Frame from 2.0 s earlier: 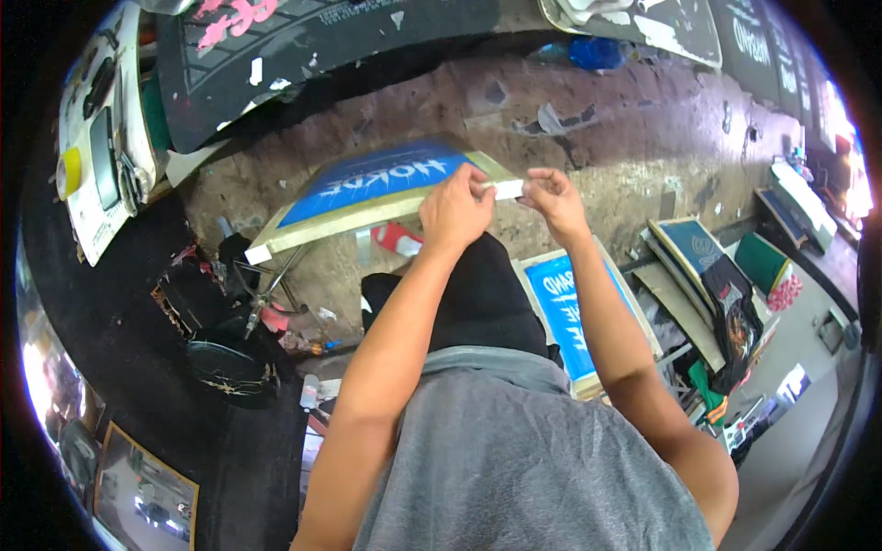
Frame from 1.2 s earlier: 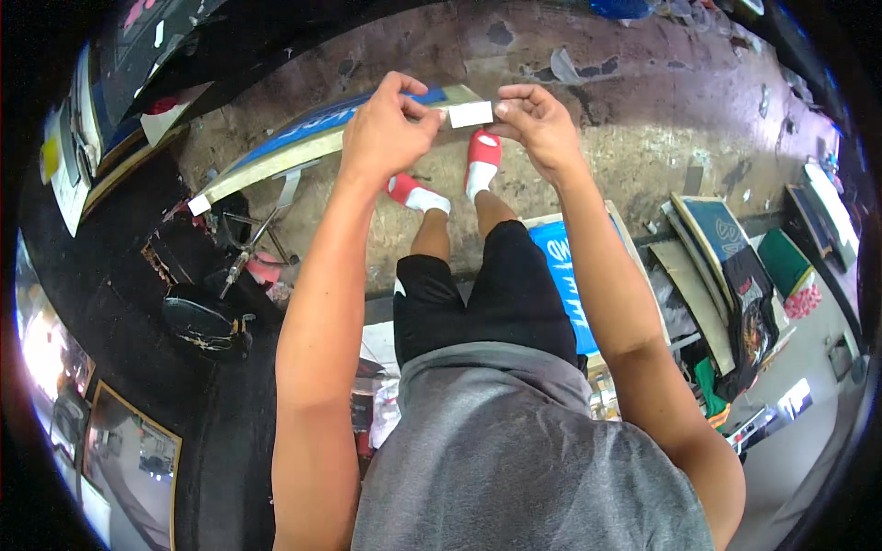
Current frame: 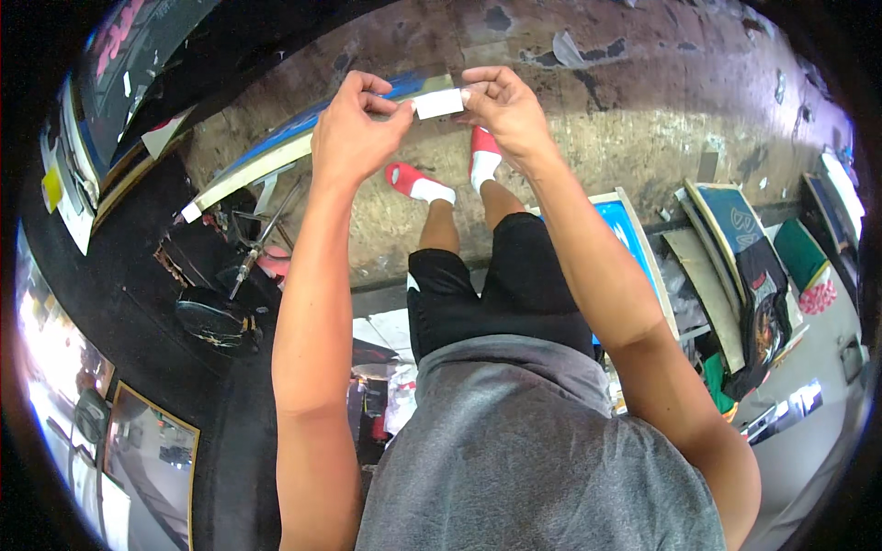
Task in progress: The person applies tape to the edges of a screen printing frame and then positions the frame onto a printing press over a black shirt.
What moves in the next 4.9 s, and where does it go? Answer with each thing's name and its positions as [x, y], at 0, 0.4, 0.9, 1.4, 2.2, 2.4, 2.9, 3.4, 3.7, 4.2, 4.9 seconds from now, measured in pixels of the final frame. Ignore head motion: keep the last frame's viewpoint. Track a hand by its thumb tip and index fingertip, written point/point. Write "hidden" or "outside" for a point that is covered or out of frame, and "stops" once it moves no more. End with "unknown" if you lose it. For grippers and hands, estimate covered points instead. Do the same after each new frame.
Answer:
small white piece of tape: [438, 103] [438, 102] [438, 98] [441, 96] [454, 91] [461, 90] [458, 86] [456, 92] [454, 95] [457, 96] [461, 110]
left hand: [409, 105]/[379, 90] [407, 102]/[379, 88] [406, 98]/[379, 84] [409, 98]/[381, 83] [416, 92]/[385, 78] [413, 88]/[372, 74] [415, 104]/[391, 91] [413, 144]/[418, 102] [409, 148]/[415, 108] [442, 120]/[427, 106] [399, 143]/[382, 126]
right hand: [461, 89]/[464, 73] [459, 90]/[460, 68] [460, 87]/[462, 76] [466, 78]/[471, 70] [445, 95]/[466, 70] [447, 96]/[467, 72] [444, 91]/[464, 69] [450, 93]/[469, 65] [445, 95]/[470, 65] [450, 100]/[472, 71] [449, 116]/[473, 84]

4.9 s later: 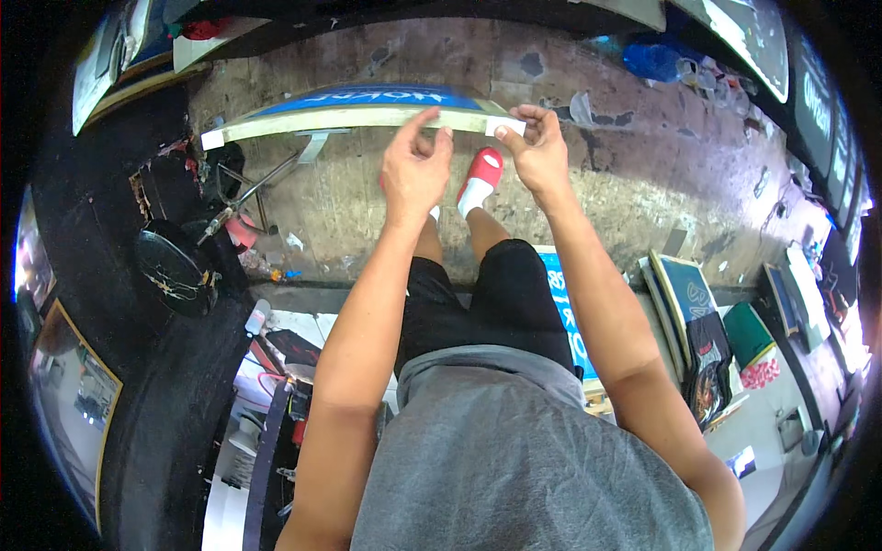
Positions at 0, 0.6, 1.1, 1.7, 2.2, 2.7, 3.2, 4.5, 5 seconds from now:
blue mesh screen printing frame: [372, 102] [368, 102] [371, 100] [348, 95] [360, 126] [769, 400] [811, 329] hidden [798, 55]
small white piece of tape: [506, 127] [504, 128] [498, 131] [545, 147] [608, 174] hidden hidden hidden hidden
left hand: [451, 132]/[439, 113] [479, 118]/[460, 106] [464, 115]/[456, 109] [432, 98]/[433, 77] [293, 273]/[288, 256] [542, 166]/[523, 136] [807, 248]/[777, 228] [764, 41]/[736, 13] [766, 44]/[738, 14]
right hand: [496, 127]/[521, 109] [494, 128]/[510, 111] [505, 132]/[517, 115] [467, 124]/[480, 80] [477, 148]/[461, 118] unknown

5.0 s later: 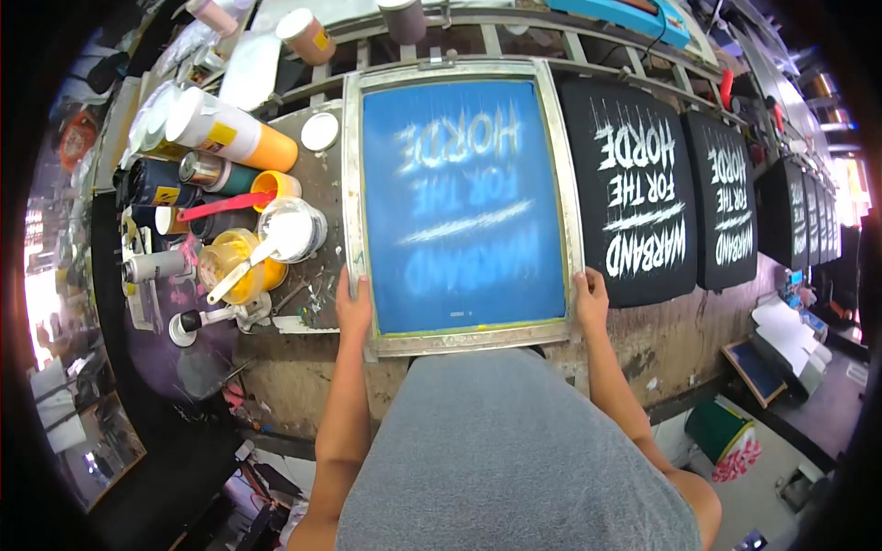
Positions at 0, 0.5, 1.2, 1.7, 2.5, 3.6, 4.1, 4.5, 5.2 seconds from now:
left hand: [362, 274]/[347, 262] [361, 254]/[344, 241] [366, 252]/[342, 236] [365, 254]/[342, 237] [366, 260]/[342, 242] [359, 248]/[338, 232] stops
right hand: [579, 272]/[581, 269] [581, 244]/[583, 238] [586, 247]/[586, 239] [588, 248]/[587, 240] [588, 251]/[589, 245] stops

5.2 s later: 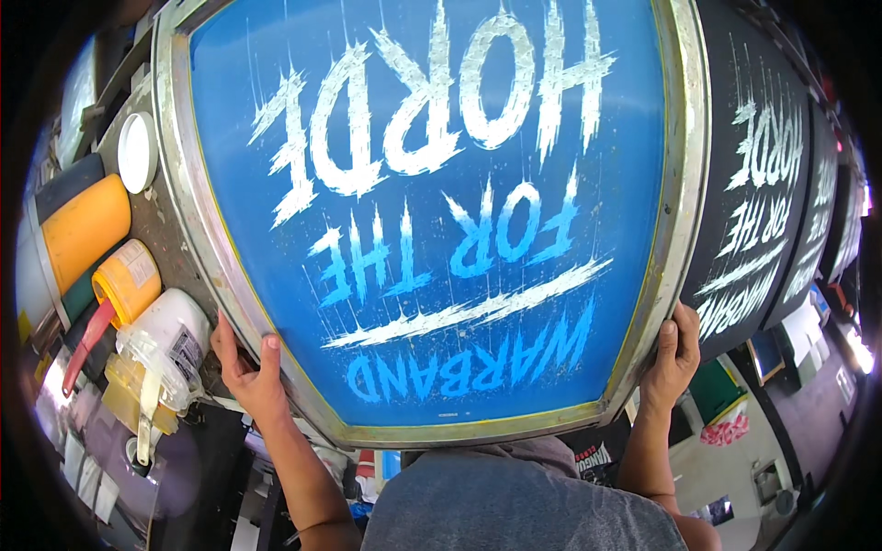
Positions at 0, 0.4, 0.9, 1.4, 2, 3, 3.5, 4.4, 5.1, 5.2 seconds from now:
left hand: [270, 330]/[226, 303] [270, 331]/[225, 303] [271, 331]/[226, 303] [265, 327]/[221, 301] [260, 307]/[217, 289] [254, 306]/[216, 287] [251, 304]/[215, 284] [254, 302]/[213, 281] [243, 314]/[209, 287] [235, 322]/[210, 289]
right hand: [669, 319]/[668, 299] [665, 320]/[668, 299] [667, 319]/[666, 300] [671, 313]/[673, 290] [678, 293]/[682, 272] [680, 290]/[683, 271] [682, 289]/[683, 269] [686, 288]/[687, 265] [685, 291]/[684, 269] [685, 292]/[682, 271]

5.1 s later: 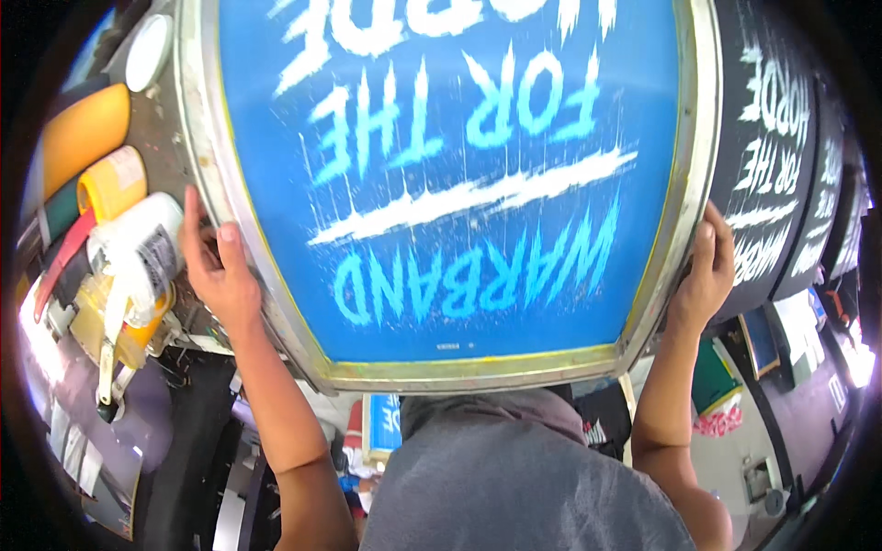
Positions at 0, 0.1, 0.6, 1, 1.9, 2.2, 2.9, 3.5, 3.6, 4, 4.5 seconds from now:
blue mesh screen printing frame: [452, 117] [450, 114] [441, 113] [447, 121] [446, 123] [446, 122] [445, 122] [453, 114] [455, 110] [453, 100] [430, 105]
left hand: [227, 216]/[194, 189] [216, 222]/[196, 191] [213, 232]/[208, 201] [210, 241]/[211, 209] [207, 248]/[209, 217] [208, 246]/[208, 219] [215, 244]/[208, 219] [198, 243]/[197, 209] [197, 240]/[196, 205] [202, 226]/[198, 191] [209, 223]/[200, 188]
right hand: [706, 220]/[702, 202] [706, 222]/[701, 204] [707, 230]/[693, 217] [705, 235]/[691, 228] [703, 237]/[689, 228] [701, 236]/[687, 226] [694, 239]/[688, 222] [697, 234]/[695, 210] [700, 232]/[694, 208] [703, 225]/[697, 199] [713, 216]/[701, 190]

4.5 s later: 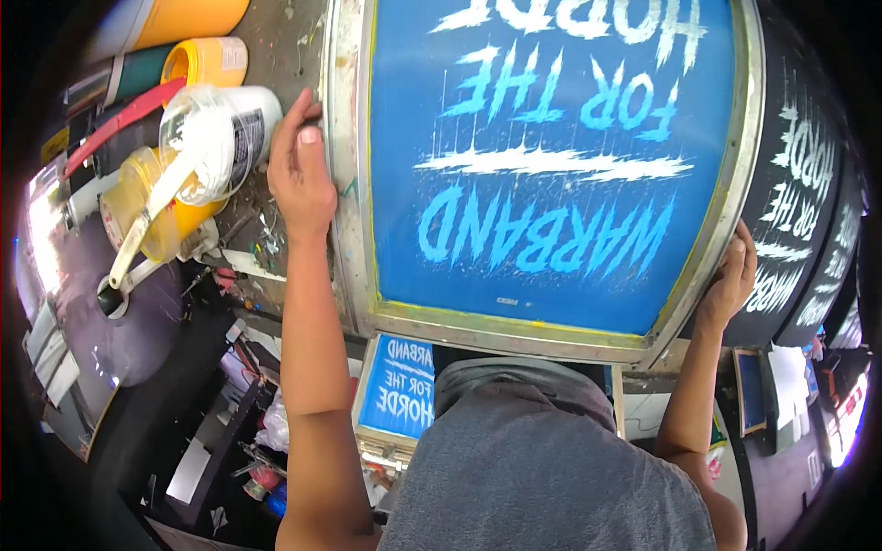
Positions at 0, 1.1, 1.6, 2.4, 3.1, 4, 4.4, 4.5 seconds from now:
left hand: [312, 125]/[307, 94] [362, 126]/[328, 83] [359, 125]/[327, 85] [353, 121]/[323, 86] [351, 123]/[325, 90] [350, 121]/[325, 89] [342, 117]/[323, 84] [339, 115]/[324, 85]

